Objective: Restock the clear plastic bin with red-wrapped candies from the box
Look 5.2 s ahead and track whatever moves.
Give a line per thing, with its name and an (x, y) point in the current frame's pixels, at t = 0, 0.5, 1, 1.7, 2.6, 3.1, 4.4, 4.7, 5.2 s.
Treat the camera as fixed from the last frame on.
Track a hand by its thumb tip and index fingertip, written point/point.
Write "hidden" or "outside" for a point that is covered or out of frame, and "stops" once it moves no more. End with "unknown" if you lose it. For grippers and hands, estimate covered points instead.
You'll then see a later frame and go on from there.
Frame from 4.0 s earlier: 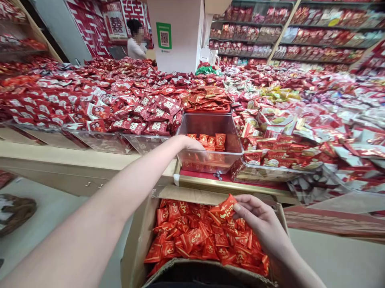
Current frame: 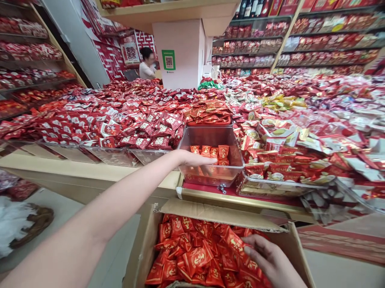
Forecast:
red-wrapped candy with gold lettering: (236, 244) (237, 209) (221, 224) (213, 217) (212, 138) hidden (192, 148) (192, 138) (202, 201)
left hand: (220, 160)/(212, 178) (219, 156)/(213, 166) (228, 242)/(228, 214) (210, 234)/(225, 228) (164, 204)/(167, 195) (160, 203)/(168, 200) (160, 205)/(166, 203) (164, 186)/(172, 181) (188, 213)/(190, 218)
right hand: (244, 246)/(239, 244) (251, 215)/(245, 207) (240, 234)/(236, 227) (225, 209)/(217, 206) (211, 139)/(216, 136) (190, 148)/(191, 146) (191, 149)/(191, 146) (193, 141)/(201, 134) (204, 207)/(208, 198)

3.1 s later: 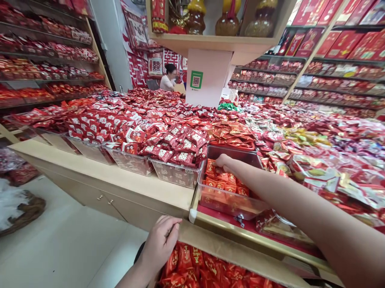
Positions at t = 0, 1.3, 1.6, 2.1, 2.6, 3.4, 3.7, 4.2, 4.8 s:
red-wrapped candy with gold lettering: hidden (212, 167) (230, 162) (241, 239) (235, 243) (211, 164) (212, 168) stops
left hand: (178, 224)/(184, 222) (177, 226)/(182, 225) (196, 211)/(201, 204) (227, 253)/(225, 258) (228, 268)/(221, 277) (189, 231)/(195, 231) stops
right hand: (209, 165)/(212, 163) (210, 167)/(212, 164) (233, 166)/(240, 159) (250, 251)/(249, 236) (250, 249)/(244, 249) (206, 166)/(210, 164) (210, 167)/(213, 167) (210, 167)/(214, 165) (222, 174)/(224, 176)

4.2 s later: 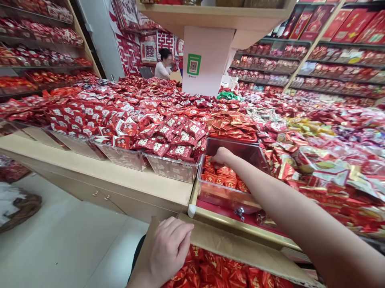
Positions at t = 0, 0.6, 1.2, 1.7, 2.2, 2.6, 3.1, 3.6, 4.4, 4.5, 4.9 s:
right hand: (208, 161)/(212, 159) (221, 168)/(223, 170) (209, 162)/(212, 157) (210, 162)/(211, 157) (218, 174)/(218, 164) (211, 177)/(217, 160) (218, 170)/(220, 163) (223, 171)/(221, 169) (213, 175)/(208, 158) stops

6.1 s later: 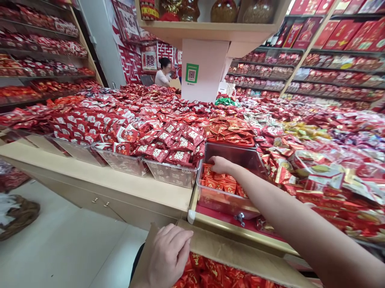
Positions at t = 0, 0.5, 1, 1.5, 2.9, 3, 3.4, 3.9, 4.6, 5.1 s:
right hand: (213, 170)/(208, 164) (209, 168)/(211, 167) (206, 165)/(211, 164) (206, 163)/(210, 164) (224, 175)/(222, 172) (223, 174)/(222, 172) (215, 172)/(218, 168) (221, 174)/(223, 168) (213, 175)/(214, 170) (219, 176)/(218, 170)

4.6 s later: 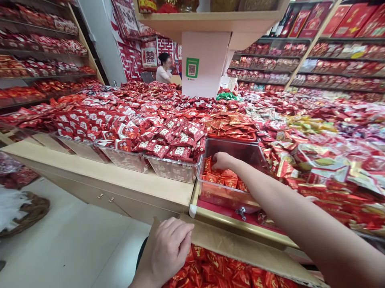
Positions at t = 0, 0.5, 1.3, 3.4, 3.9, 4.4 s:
left hand: (189, 230)/(195, 230) (189, 231)/(195, 230) (189, 230)/(195, 230) (230, 173)/(229, 170) (230, 171)/(228, 168) (222, 183)/(218, 176)
right hand: (214, 170)/(214, 165) (220, 171)/(218, 165) (220, 168)/(219, 164) (242, 169)/(237, 166) (229, 149)/(226, 145) (237, 183)/(229, 183)

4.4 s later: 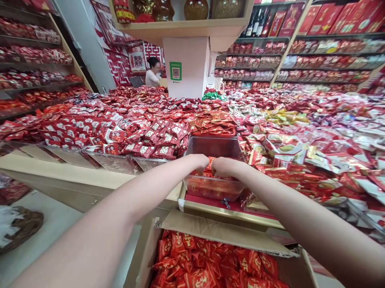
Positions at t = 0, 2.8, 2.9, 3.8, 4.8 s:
red-wrapped candy with gold lettering: hidden hidden (220, 267) (208, 256) (203, 159)

